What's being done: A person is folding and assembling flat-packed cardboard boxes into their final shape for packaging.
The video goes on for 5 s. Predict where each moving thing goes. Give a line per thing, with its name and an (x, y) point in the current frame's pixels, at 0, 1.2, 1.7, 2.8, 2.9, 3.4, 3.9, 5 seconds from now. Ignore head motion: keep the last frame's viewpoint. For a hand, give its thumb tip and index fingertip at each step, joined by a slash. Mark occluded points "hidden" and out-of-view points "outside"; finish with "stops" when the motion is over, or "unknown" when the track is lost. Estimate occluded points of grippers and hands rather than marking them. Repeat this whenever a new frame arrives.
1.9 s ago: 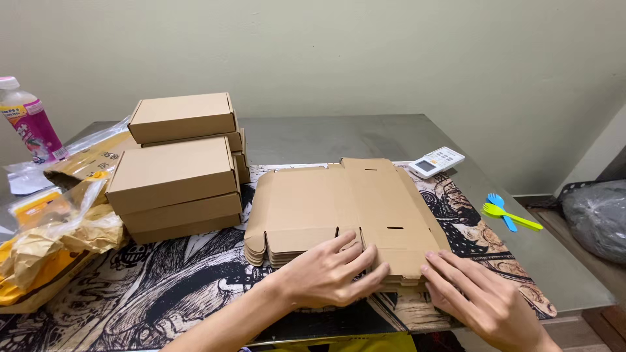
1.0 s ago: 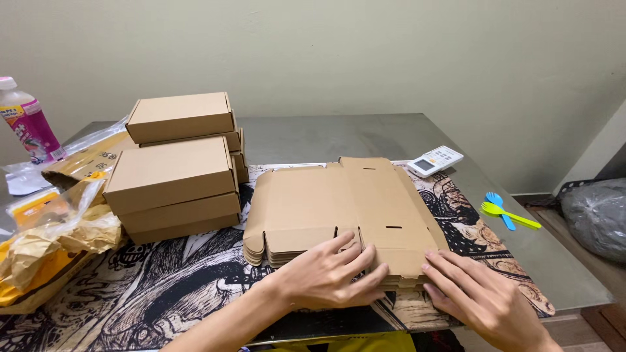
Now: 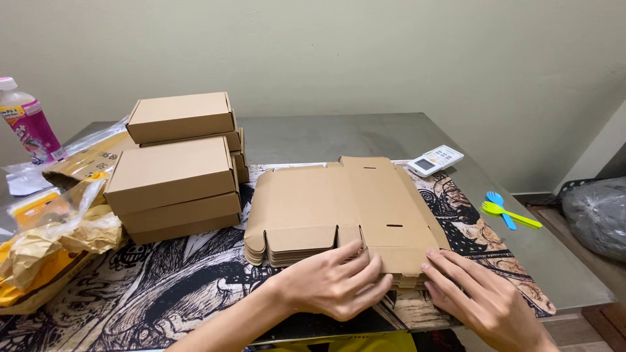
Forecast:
stack of flat cardboard box blanks: (344, 213) (344, 212) (347, 196) (325, 89) (327, 85) (340, 128) (333, 133) (340, 137)
left hand: (380, 289)/(389, 276) (385, 297)/(394, 256) (367, 225)/(389, 207) (305, 51)/(298, 14) (311, 75)/(304, 36) (331, 151)/(310, 140) (326, 166)/(314, 149) (198, 56)/(170, 76)
right hand: (429, 287)/(425, 264) (428, 291)/(423, 265) (434, 262)/(450, 214) (383, 78)/(388, 86) (380, 69)/(387, 76) (400, 112)/(405, 120) (350, 140)/(357, 131) (350, 148)/(352, 146)

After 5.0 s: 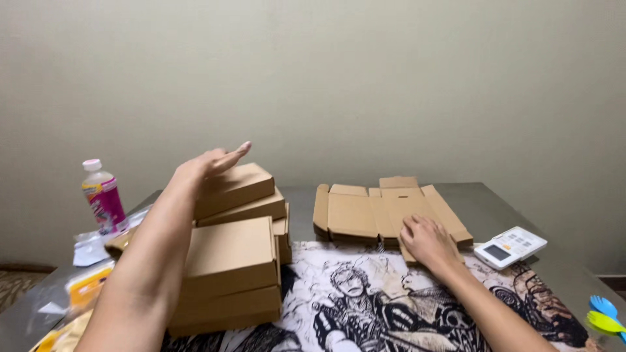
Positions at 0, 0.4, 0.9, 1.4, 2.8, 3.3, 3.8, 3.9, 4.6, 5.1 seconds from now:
single flat cardboard box blank: hidden hidden hidden hidden hidden (381, 206) (381, 181) (385, 177) (442, 304) outside
assembled brown cardboard box: (254, 208) (254, 208) (254, 208) (272, 214) stops
left hand: (251, 141)/(226, 156) (268, 162)/(249, 181) (270, 170)/(254, 186) (271, 171)/(255, 187) (386, 256)/(371, 233) (403, 249)/(413, 239) (419, 256)/(429, 244) (413, 248)/(424, 240) outside outside
right hand: (400, 225)/(402, 221) (402, 221)/(403, 217) (349, 223)/(349, 193) (284, 225)/(281, 205) (422, 237)/(419, 239) (419, 238)/(416, 237) (423, 186)/(421, 184) (434, 180)/(432, 176) outside (424, 316)/(420, 290)

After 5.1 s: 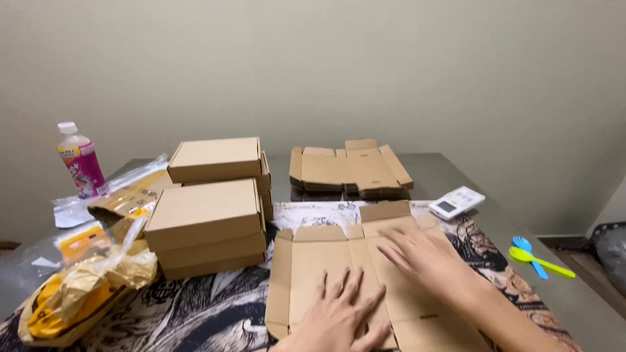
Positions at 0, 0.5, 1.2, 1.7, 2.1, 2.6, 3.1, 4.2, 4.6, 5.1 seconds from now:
single flat cardboard box blank: (372, 284) (368, 279) (368, 275) (369, 277) (367, 274) (366, 266) (363, 261) (360, 261) stops
left hand: (390, 326)/(385, 285) (390, 266)/(373, 256) (363, 248)/(357, 228) (349, 259)/(344, 234) (343, 261)/(334, 234) (341, 254)/(333, 229) (356, 272)/(349, 241) (393, 324)/(392, 270) (385, 323)/(386, 267) (377, 322)/(387, 265)
right hand: (383, 252)/(381, 234) (366, 222)/(366, 209) (374, 224)/(369, 212) (392, 233)/(384, 219) (399, 237)/(395, 233) (384, 259)/(388, 232) (384, 249)/(391, 228) (392, 238)/(397, 222) (391, 244)/(401, 225) (404, 271)/(405, 239)

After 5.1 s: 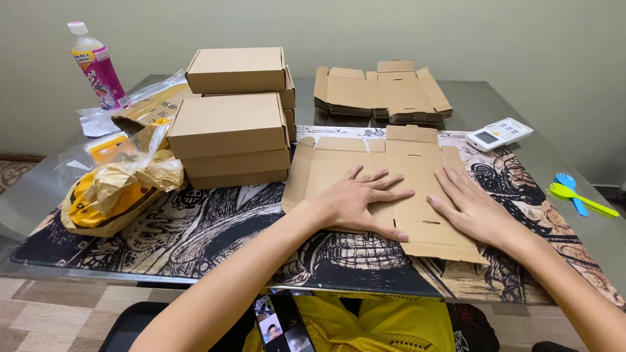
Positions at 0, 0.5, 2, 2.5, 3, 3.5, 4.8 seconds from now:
left hand: (403, 240)/(416, 191) (407, 243)/(412, 193) (409, 241)/(411, 193) (411, 243)/(414, 193) (416, 252)/(415, 232) (307, 312)/(264, 284) (273, 346)/(276, 323)
right hand: (431, 200)/(436, 170) (420, 164)/(428, 149) (427, 169)/(432, 154) (432, 161)/(438, 146) stops

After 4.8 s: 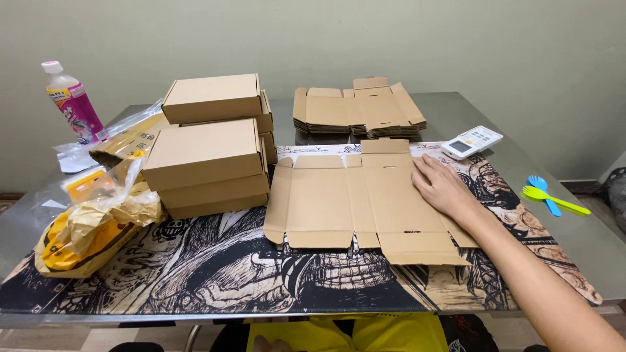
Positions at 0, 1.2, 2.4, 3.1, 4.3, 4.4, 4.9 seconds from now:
right hand: (411, 172)/(414, 160) (409, 173)/(413, 162) (422, 172)/(419, 148) (418, 169)/(419, 156) (421, 171)/(417, 150) stops

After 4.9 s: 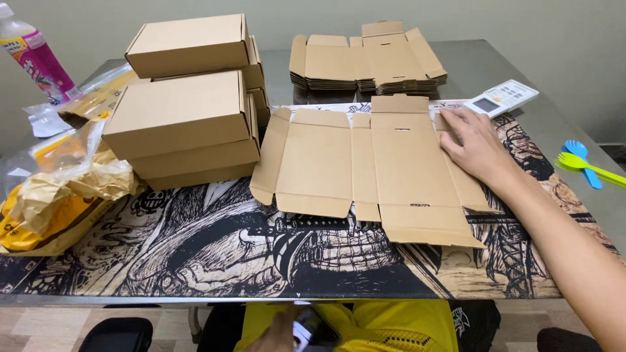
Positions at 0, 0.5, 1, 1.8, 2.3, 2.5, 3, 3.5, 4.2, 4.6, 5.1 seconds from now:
single flat cardboard box blank: (366, 163) (367, 163) (369, 167) (367, 166) (368, 167) (374, 163) (375, 165) (375, 171) (375, 176) (375, 176) (375, 170)
right hand: (444, 136)/(440, 111) (446, 136)/(441, 111) (446, 138)/(442, 114) (446, 137)/(444, 112) (444, 138)/(442, 117) (447, 133)/(446, 114) (447, 137)/(443, 116) (449, 137)/(448, 109) (454, 150)/(444, 127) (447, 140)/(443, 118) (427, 122)/(420, 100)

